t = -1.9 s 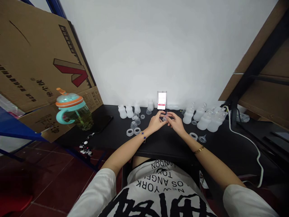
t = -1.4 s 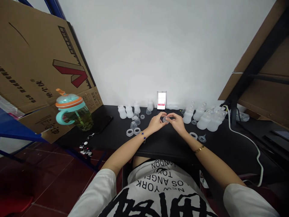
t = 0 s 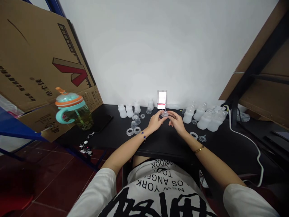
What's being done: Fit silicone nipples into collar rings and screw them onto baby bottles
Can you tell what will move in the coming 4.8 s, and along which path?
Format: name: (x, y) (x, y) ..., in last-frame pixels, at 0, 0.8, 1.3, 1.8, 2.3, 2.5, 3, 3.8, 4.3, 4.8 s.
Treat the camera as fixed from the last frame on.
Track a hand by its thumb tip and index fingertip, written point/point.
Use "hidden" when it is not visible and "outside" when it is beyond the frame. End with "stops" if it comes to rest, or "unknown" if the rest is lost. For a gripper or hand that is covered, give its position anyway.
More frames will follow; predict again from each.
clear silicone nipple with collar ring: (165, 114) (166, 114) (166, 115) (166, 116) (166, 116) (166, 116) (164, 117) (163, 122) (163, 123) (164, 124)
left hand: (167, 117)/(166, 112) (168, 116)/(165, 115) (169, 118)/(167, 115) (167, 119)/(168, 114) (168, 118)/(167, 114) (168, 118)/(167, 114) (167, 120)/(166, 116) (167, 125)/(165, 122) (166, 127)/(164, 123) (151, 106)/(146, 101)
right hand: (169, 116)/(167, 112) (167, 115)/(167, 116) (166, 118)/(165, 121) (166, 120)/(165, 116) (165, 119)/(165, 115) (167, 119)/(165, 114) (166, 116)/(166, 114) (164, 121)/(164, 121) stops

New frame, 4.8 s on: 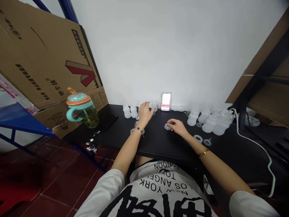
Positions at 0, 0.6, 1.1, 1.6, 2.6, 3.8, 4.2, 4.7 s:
frosted baby bottle: (134, 112) (135, 108) (136, 104) (158, 114) (163, 110) (166, 121) (167, 119) (165, 113)
left hand: (155, 107)/(151, 102) (134, 108)/(133, 106) (139, 100)/(139, 100) (157, 105)/(155, 107) (168, 119)/(158, 102) (166, 121)/(162, 120) (167, 117)/(165, 119) (164, 114)/(165, 115)
right hand: (168, 124)/(167, 124) (168, 124)/(167, 124) (168, 124)/(167, 124) (166, 123)/(165, 123) (164, 125)/(164, 120) (166, 125)/(166, 125) (169, 120)/(169, 119) (171, 117)/(172, 117)

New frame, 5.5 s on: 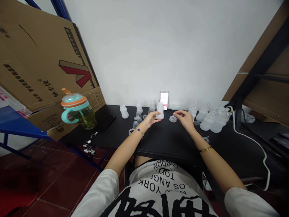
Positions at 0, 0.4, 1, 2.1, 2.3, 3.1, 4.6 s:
frosted baby bottle: (160, 111) (159, 112) (160, 113) (166, 117) stops
left hand: (160, 114)/(160, 112) (162, 115)/(159, 112) (163, 116)/(160, 113) (165, 124)/(164, 117) (166, 125)/(164, 118) stops
right hand: (173, 112)/(174, 114) (174, 112)/(174, 114) (176, 111)/(177, 113) (180, 109)/(181, 109) (179, 109)/(180, 110) stops

